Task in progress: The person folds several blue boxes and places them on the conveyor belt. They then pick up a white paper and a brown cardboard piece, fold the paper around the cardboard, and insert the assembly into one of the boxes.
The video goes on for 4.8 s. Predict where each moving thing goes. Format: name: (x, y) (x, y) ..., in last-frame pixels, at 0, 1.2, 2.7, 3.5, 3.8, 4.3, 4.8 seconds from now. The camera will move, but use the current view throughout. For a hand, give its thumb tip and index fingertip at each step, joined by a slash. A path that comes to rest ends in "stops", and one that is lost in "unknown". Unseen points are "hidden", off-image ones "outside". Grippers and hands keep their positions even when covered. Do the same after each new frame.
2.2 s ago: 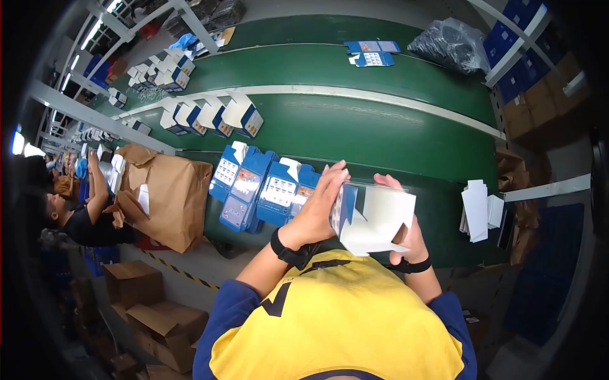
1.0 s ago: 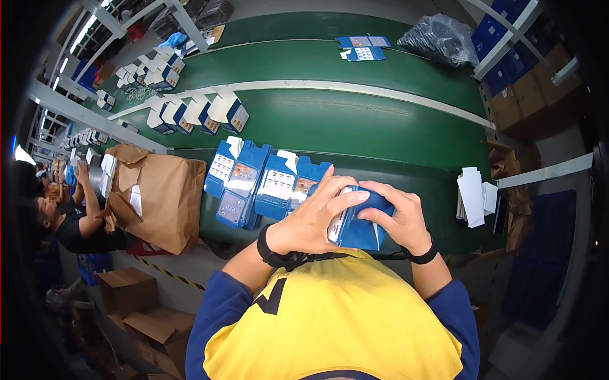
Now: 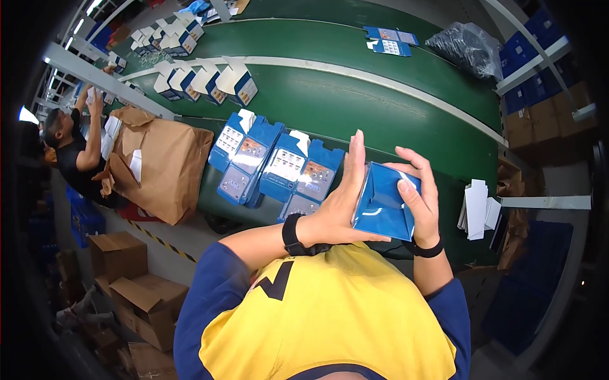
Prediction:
blue and white carton: (386, 201) (363, 100) (319, 73) stops
blue and white carton: (301, 177) (298, 177) (405, 172) (420, 163) (426, 150) (385, 167) (377, 166)
left hand: (390, 233)/(371, 145) (293, 189)/(276, 158) (367, 229)/(371, 169) (364, 221)/(369, 181) (367, 220)/(361, 156) (357, 225)/(368, 162) (369, 204)/(362, 131)
right hand: (405, 177)/(399, 152) (360, 115)/(389, 89) (380, 198)/(411, 143) (384, 182)/(390, 138) (378, 197)/(386, 163) (363, 195)/(366, 151) (422, 162)/(402, 125)

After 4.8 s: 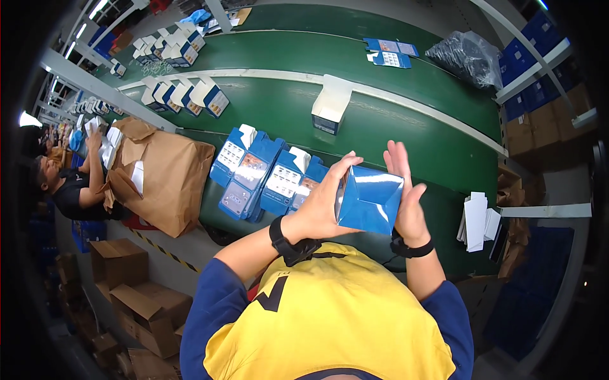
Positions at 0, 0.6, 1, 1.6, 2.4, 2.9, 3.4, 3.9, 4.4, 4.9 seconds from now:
blue and white carton: (369, 200) (359, 117) (345, 106) stops
blue and white carton: (292, 183) (292, 183) (300, 190) (378, 192) (381, 200) (372, 193) (365, 201) (372, 210) (391, 210) (381, 199)
left hand: (366, 225)/(359, 153) (295, 206)/(274, 174) (290, 193)/(270, 172) (363, 217)/(349, 166) (361, 231)/(367, 195) (360, 237)/(359, 177) (351, 237)/(368, 185) (352, 243)/(365, 168) (370, 246)/(372, 158) (373, 244)/(365, 142)
right hand: (418, 185)/(400, 145) (365, 138)/(393, 111) (315, 209)/(319, 202) (367, 209)/(383, 153) (398, 197)/(401, 150) (370, 209)/(375, 173) (357, 209)/(359, 170) (358, 211)/(362, 174) (414, 206)/(396, 155) (442, 180)/(416, 148)

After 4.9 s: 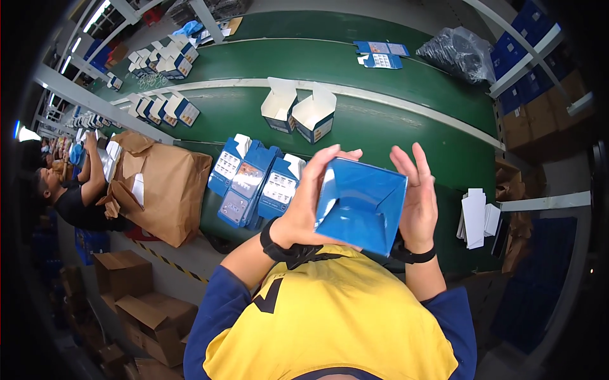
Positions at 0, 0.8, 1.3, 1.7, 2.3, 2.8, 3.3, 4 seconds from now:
blue and white carton: (360, 205) (365, 260) (381, 268) (375, 254) (376, 233) (320, 157) (328, 121) (328, 121)
blue and white carton: (282, 187) (282, 187) (282, 187) (282, 187) (282, 187) (282, 187) (282, 187) (283, 201)
left hand: (360, 249)/(347, 149) (350, 300)/(398, 198) (347, 313)/(396, 231) (334, 290)/(364, 213) (340, 275)/(352, 140) (306, 183)/(323, 176) (293, 204)/(267, 173) (284, 196)/(264, 167)
right hand: (430, 182)/(405, 151) (414, 188)/(379, 176) (400, 216)/(382, 204) (390, 216)/(381, 204) (391, 214)/(391, 203) (350, 178)/(338, 151) (353, 173)/(374, 157) (294, 215)/(305, 195)

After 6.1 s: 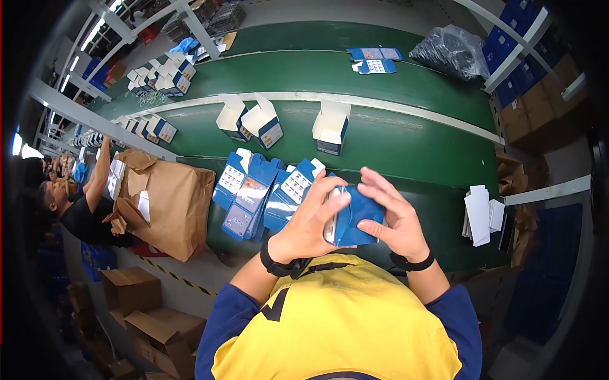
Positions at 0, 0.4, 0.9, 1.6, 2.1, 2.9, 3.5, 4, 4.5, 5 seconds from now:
blue and white carton: (355, 217) (340, 260) (363, 225) (360, 123) (341, 127) stops
blue and white carton: (295, 195) (295, 195) (295, 195) (310, 206) (326, 194) (369, 190) (374, 209) (366, 217) (356, 216) (373, 221)
left hand: (356, 243)/(355, 197) (353, 245)/(360, 200) (371, 249)/(353, 179) (310, 202)/(297, 172) (312, 199)/(298, 187) (366, 238)/(355, 180) (363, 231)/(367, 202) (364, 252)/(361, 203) (357, 251)/(358, 198) (373, 254)/(363, 180)
right hand: (365, 223)/(366, 192) (352, 223)/(351, 186) (406, 197)/(396, 154) (368, 151)/(382, 124) (358, 193)/(354, 186) (365, 234)/(378, 163) (401, 203)/(390, 160) (376, 216)/(375, 188) (357, 216)/(355, 182) (412, 202)/(397, 156)

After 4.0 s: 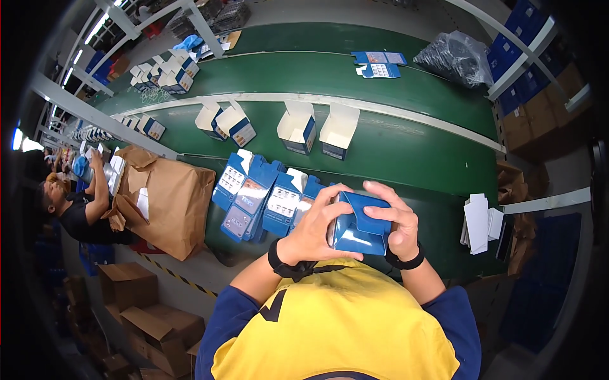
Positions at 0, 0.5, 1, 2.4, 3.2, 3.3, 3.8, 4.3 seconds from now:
blue and white carton: (361, 223) (351, 222) (368, 227) (349, 141) stops
blue and white carton: (288, 202) (288, 202) (288, 202) (310, 212) (365, 213) (369, 204) (385, 225) (392, 235)
left hand: (359, 258)/(357, 209) (352, 256)/(354, 204) (368, 260)/(359, 186) (301, 211)/(282, 194) (357, 258)/(354, 196) (359, 252)/(356, 190) (368, 242)/(375, 212) (386, 264)/(390, 228)
right hand: (372, 222)/(371, 193) (353, 221)/(352, 188) (408, 210)/(395, 162) (356, 185)/(372, 173) (353, 237)/(375, 183) (363, 242)/(387, 181) (390, 229)/(398, 180) (398, 236)/(406, 203)

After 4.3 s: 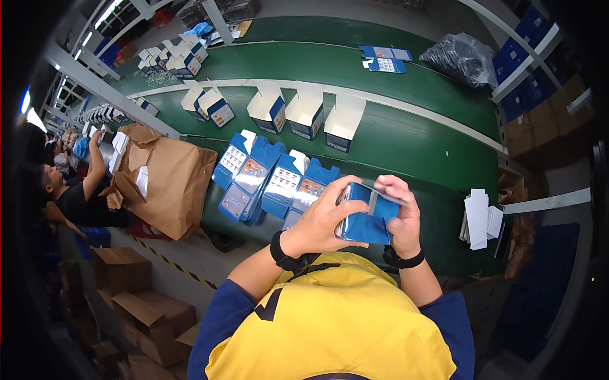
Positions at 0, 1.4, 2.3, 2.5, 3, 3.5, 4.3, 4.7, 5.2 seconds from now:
blue and white carton: (367, 215) (376, 214) (354, 122) stops
blue and white carton: (296, 189) (296, 189) (310, 195) (318, 181) (383, 198) (377, 201) (366, 209) (365, 209) (380, 203)
left hand: (363, 247)/(367, 208) (369, 238)/(371, 178) (300, 197)/(279, 171) (307, 174)/(285, 158) (368, 239)/(371, 185) (358, 220)/(370, 189) (363, 238)/(370, 196) (362, 240)/(373, 192) (382, 236)/(368, 165)
right hand: (376, 217)/(386, 184) (416, 184)/(405, 152) (331, 200)/(343, 186) (332, 212)/(347, 182) (370, 222)/(390, 164) (381, 208)/(395, 158) (369, 217)/(373, 182) (364, 212)/(364, 178) (420, 190)/(410, 153)

